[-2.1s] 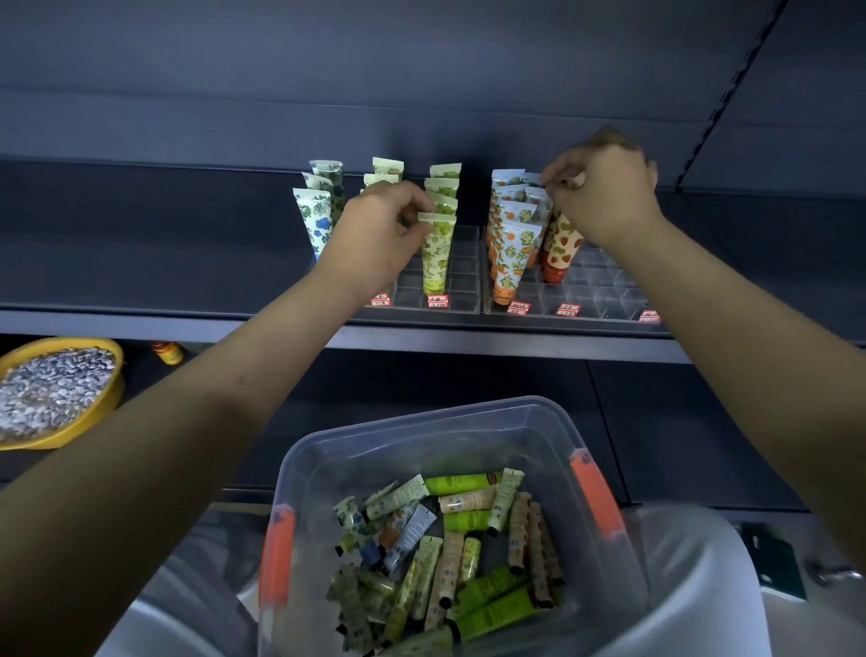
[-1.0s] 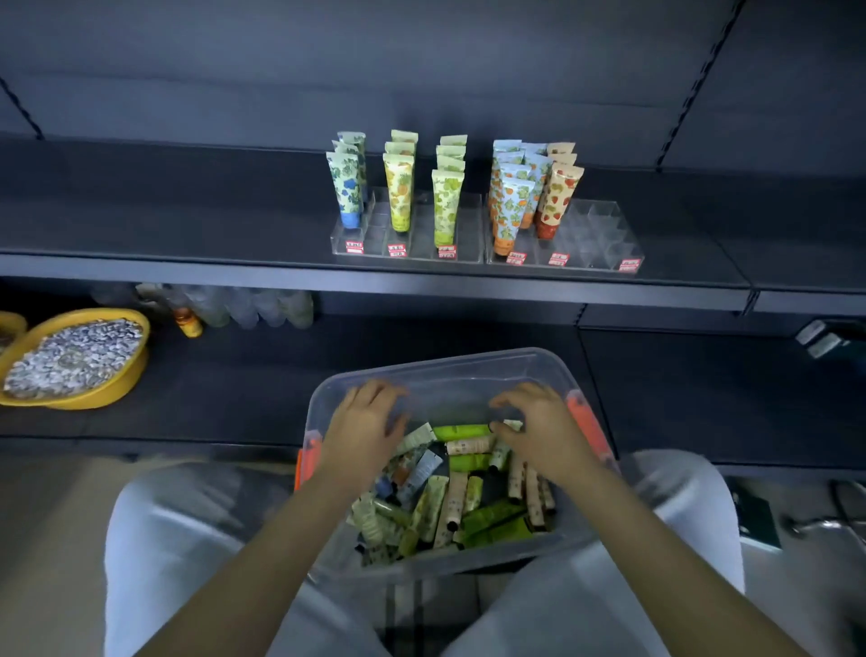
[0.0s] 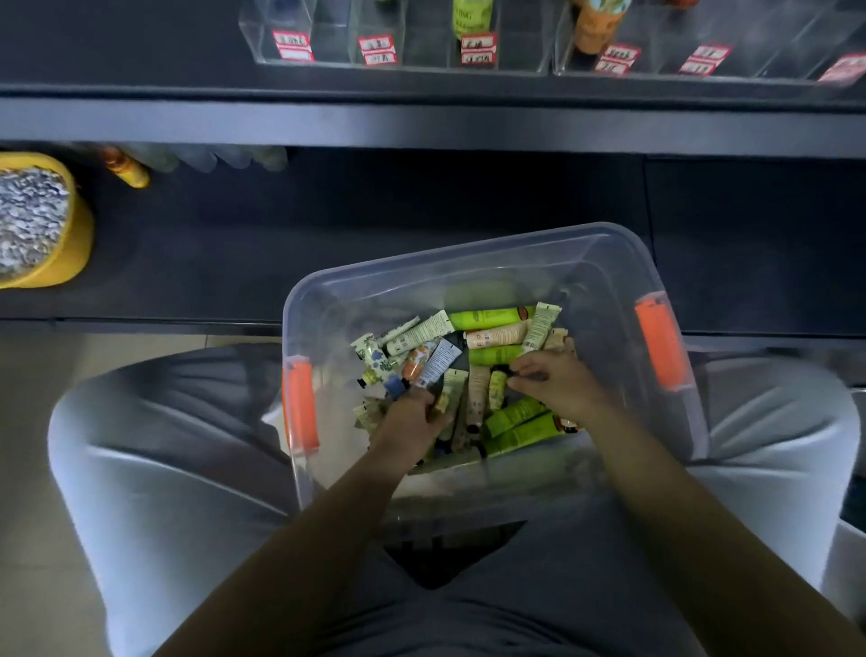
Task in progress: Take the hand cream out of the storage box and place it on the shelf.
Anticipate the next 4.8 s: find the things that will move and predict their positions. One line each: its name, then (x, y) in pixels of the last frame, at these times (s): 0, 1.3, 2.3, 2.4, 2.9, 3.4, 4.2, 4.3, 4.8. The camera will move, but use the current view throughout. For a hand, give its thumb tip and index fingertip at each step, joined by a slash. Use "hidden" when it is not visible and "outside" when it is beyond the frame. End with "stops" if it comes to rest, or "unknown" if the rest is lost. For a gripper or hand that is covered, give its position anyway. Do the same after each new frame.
yellow pineapple hand cream tube: (441, 405) (427, 404) (419, 335) (416, 307) (490, 133) (520, 76) (487, 85) (472, 91) outside
strawberry hand cream tube: (478, 396) (477, 394) (521, 317) (530, 293) (764, 46) outside outside outside outside
left hand: (449, 413)/(435, 403) (424, 393)/(422, 385) (405, 328)/(410, 306) (401, 302)/(408, 269) (481, 123)/(492, 97) (522, 56)/(519, 39) (480, 60)/(488, 40) (462, 67)/(467, 48) outside
right hand: (506, 381)/(509, 368) (475, 398)/(464, 398) (518, 322)/(496, 294) (527, 293)/(502, 270) (772, 38)/outside outside outside outside outside

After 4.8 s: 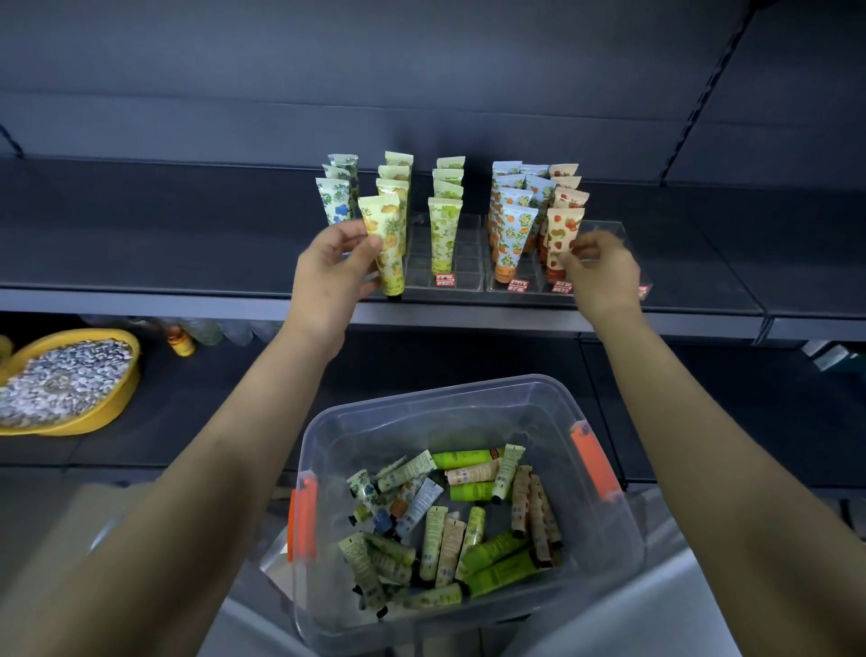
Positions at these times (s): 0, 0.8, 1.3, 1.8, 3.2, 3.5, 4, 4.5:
left hand: (377, 240)/(378, 232) (383, 225)/(387, 215) (379, 234)/(378, 221) (371, 277)/(367, 257) (397, 487)/(381, 464) (411, 478)/(403, 454) (404, 475)/(406, 459) (412, 479)/(412, 468)
right hand: (565, 250)/(573, 242) (572, 248)/(580, 237) (565, 260)/(575, 247) (561, 280)/(579, 259) (493, 481)/(503, 458) (496, 472)/(506, 459) (491, 462)/(503, 452) (488, 458)/(500, 451)

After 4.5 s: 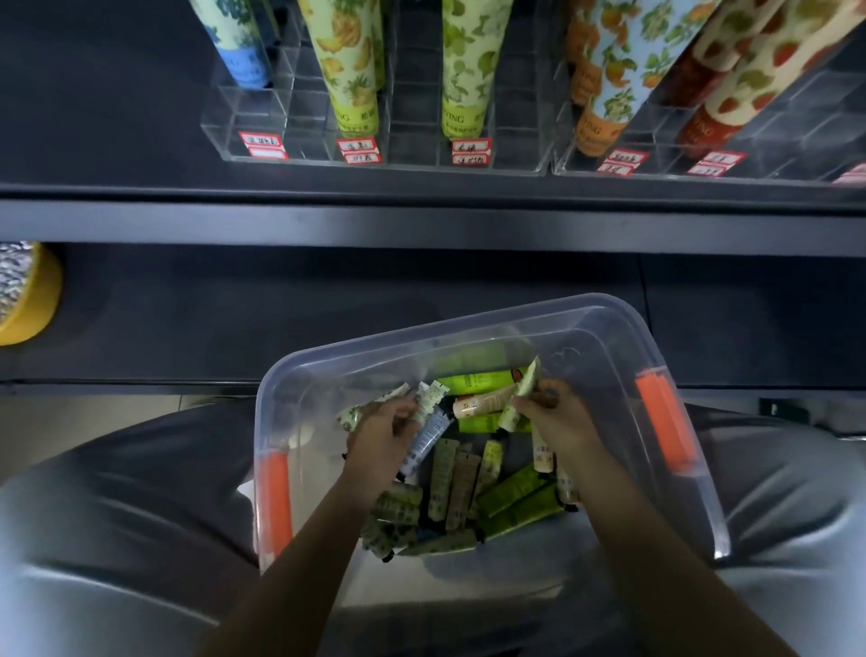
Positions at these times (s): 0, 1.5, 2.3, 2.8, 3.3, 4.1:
blueberry hand cream tube: (426, 401) (374, 431) outside (202, 40) (198, 28) (201, 34)
light green fruit-print hand cream tube: (518, 397) (619, 405) (529, 185) (523, 152) (502, 100) outside
left hand: (416, 421)/(415, 403) (395, 471)/(368, 358) (116, 30)/outside (190, 67)/(157, 10) (183, 65)/(163, 8) (301, 133)/(226, 77)
right hand: (513, 398)/(528, 383) (631, 437)/(599, 387) (537, 180)/(531, 131) (535, 141)/(525, 100) (516, 80)/outside outside

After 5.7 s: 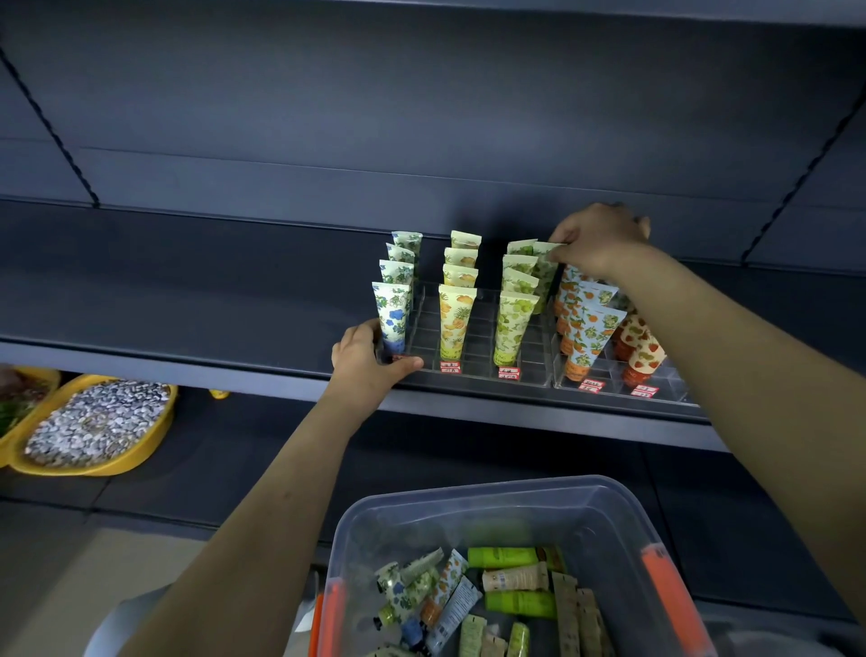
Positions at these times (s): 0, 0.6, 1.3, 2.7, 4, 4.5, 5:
yellow pineapple hand cream tube: (471, 637) (471, 637) (471, 637) (471, 637) (455, 633) (452, 602) (448, 579)
yellow pineapple hand cream tube: (518, 641) (518, 641) (518, 641) (518, 641) (501, 653) (501, 639) (531, 571)
left hand: (418, 352)/(383, 319) (418, 355)/(386, 320) (442, 507)/(434, 468) (471, 634)/(467, 630) (466, 618)/(460, 612) (464, 607)/(450, 589) (447, 591)/(451, 579)
right hand: (546, 245)/(547, 240) (553, 236)/(550, 231) (574, 511)/(574, 477) (516, 619)/(529, 611) (493, 634)/(511, 624) (505, 620)/(516, 609) (558, 591)/(566, 593)

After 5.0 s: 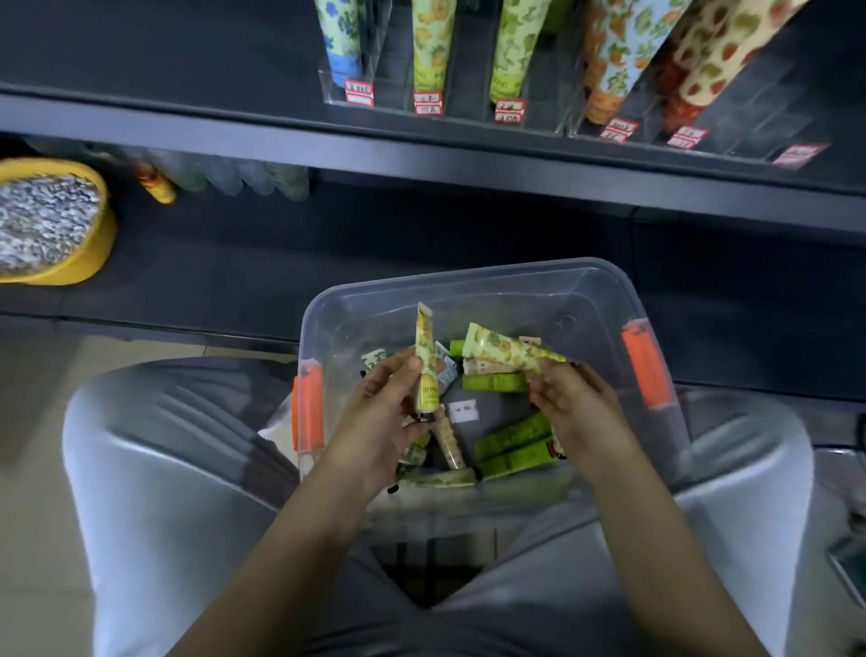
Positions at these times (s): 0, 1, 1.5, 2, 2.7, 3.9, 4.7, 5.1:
yellow pineapple hand cream tube: (426, 359) (434, 224) (421, 231) (388, 106) (386, 114) outside outside outside
yellow pineapple hand cream tube: (511, 351) (626, 217) outside outside outside outside stops
left hand: (423, 365)/(429, 357) (381, 183)/(386, 217) (418, 150)/(443, 173) (400, 46)/(404, 21) (396, 72)/(400, 36) outside (362, 73)/(274, 17) (359, 83)/(305, 37)
right hand: (538, 365)/(545, 366) (606, 262)/(606, 218) outside outside outside outside outside outside

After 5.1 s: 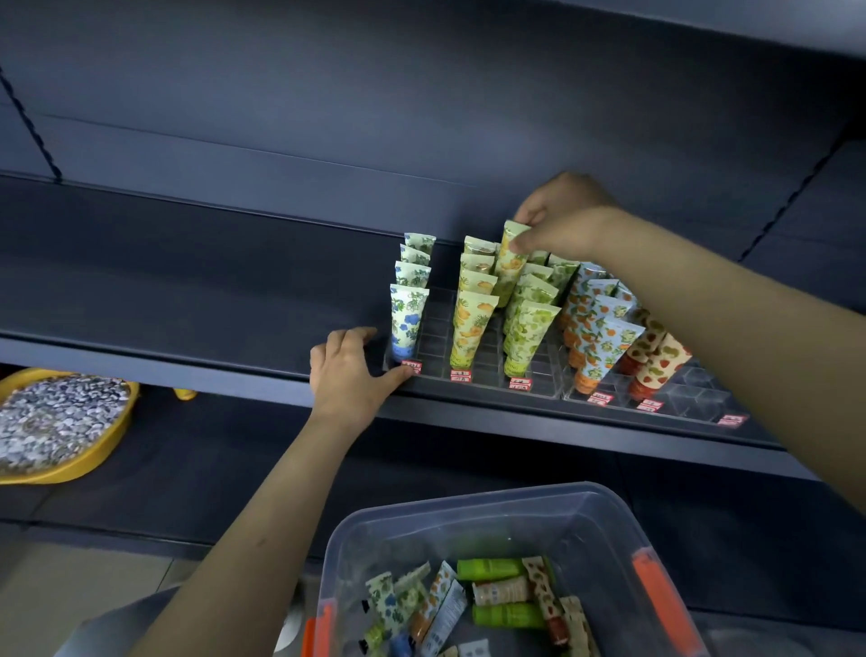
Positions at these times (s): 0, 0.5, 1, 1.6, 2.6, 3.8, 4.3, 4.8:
yellow pineapple hand cream tube: (510, 261) (502, 277) (501, 294) stops
blueberry hand cream tube: (388, 610) (388, 610) (388, 610) (388, 610) hidden (393, 607) (420, 596) (498, 587)
strawberry hand cream tube: (545, 599) (545, 599) (545, 599) (545, 599) (545, 599) (546, 593) (542, 574) (614, 598)
left hand: (412, 360)/(373, 326) (413, 365)/(386, 342) (412, 364)/(388, 343) (391, 347)/(357, 301) outside/(434, 622) (405, 599)/(392, 596) (430, 589)/(416, 605) (508, 575)/(492, 566)
right hand: (509, 247)/(512, 226) (496, 265)/(501, 244) (504, 268)/(508, 257) (522, 257)/(519, 244) outside/(548, 650) (545, 590)/(548, 573) (539, 573)/(538, 565) (610, 600)/(615, 607)

